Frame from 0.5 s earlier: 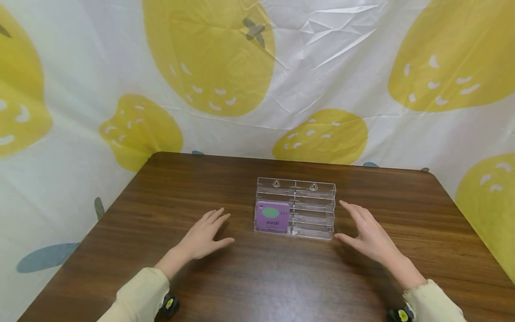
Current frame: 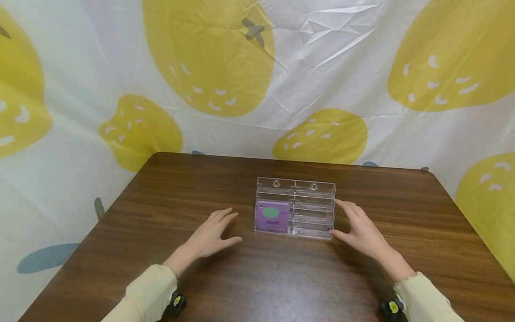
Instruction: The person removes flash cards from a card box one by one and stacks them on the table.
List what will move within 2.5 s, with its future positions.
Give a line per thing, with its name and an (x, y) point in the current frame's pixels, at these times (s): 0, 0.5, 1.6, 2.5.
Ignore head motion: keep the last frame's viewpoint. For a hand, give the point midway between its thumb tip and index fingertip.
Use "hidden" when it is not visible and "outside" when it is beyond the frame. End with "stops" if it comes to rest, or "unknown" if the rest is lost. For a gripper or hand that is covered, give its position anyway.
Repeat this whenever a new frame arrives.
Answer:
left hand: (243, 222) (253, 214) (263, 205) (265, 203)

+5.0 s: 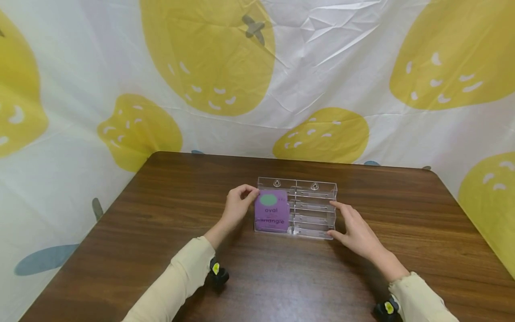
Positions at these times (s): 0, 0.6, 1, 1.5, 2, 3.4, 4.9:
purple oval flash card: (271, 205) (269, 200) (259, 209) (245, 233) (234, 247) (231, 263) (230, 262)
left hand: (262, 190) (258, 186) (250, 193) (237, 214) (227, 227) (228, 239) (242, 226)

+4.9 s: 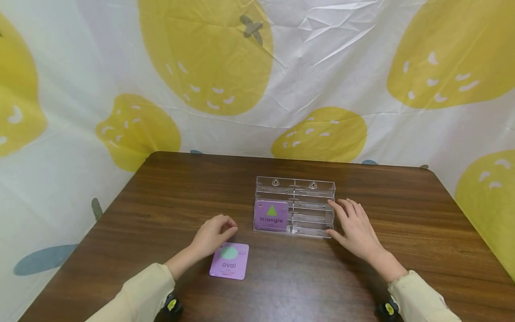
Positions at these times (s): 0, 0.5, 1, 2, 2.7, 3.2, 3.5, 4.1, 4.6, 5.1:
purple triangle flash card: (271, 216) (271, 216) (271, 216) (271, 216) (271, 215) (270, 210) (270, 207) (269, 202) (262, 213) (245, 226)
left hand: (241, 225) (256, 205) (264, 202) (265, 203) (265, 202) (263, 197) (262, 193) (260, 188) (253, 196) (239, 207)

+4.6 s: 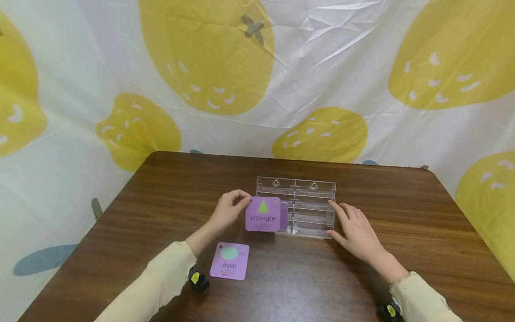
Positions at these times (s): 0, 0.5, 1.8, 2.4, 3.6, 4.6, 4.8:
purple triangle flash card: (262, 214) (245, 226) (229, 260) stops
left hand: (254, 197) (239, 208) (227, 235) (226, 235) (226, 234) (241, 217) (249, 214)

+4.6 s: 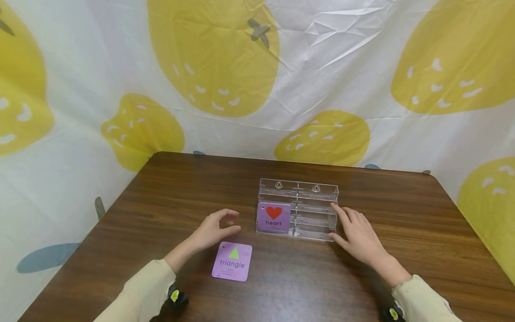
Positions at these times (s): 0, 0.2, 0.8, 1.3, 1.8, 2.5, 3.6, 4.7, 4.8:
purple heart flash card: (274, 218) (274, 218) (274, 218) (274, 218) (273, 218) (274, 216) (273, 209) (275, 203) (274, 203)
left hand: (244, 218) (251, 215) (263, 207) (267, 208) (268, 207) (266, 205) (264, 195) (265, 189) (265, 189)

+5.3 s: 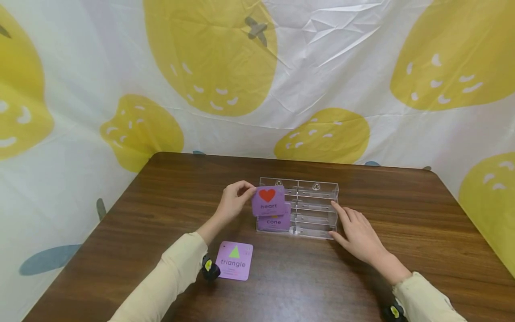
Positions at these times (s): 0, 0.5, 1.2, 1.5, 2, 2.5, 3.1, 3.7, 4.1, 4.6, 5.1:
purple heart flash card: (268, 200) (256, 209) (246, 230) (240, 232) (233, 246) (230, 256) stops
left hand: (259, 188) (248, 195) (238, 210) (233, 214) (228, 224) (228, 231) stops

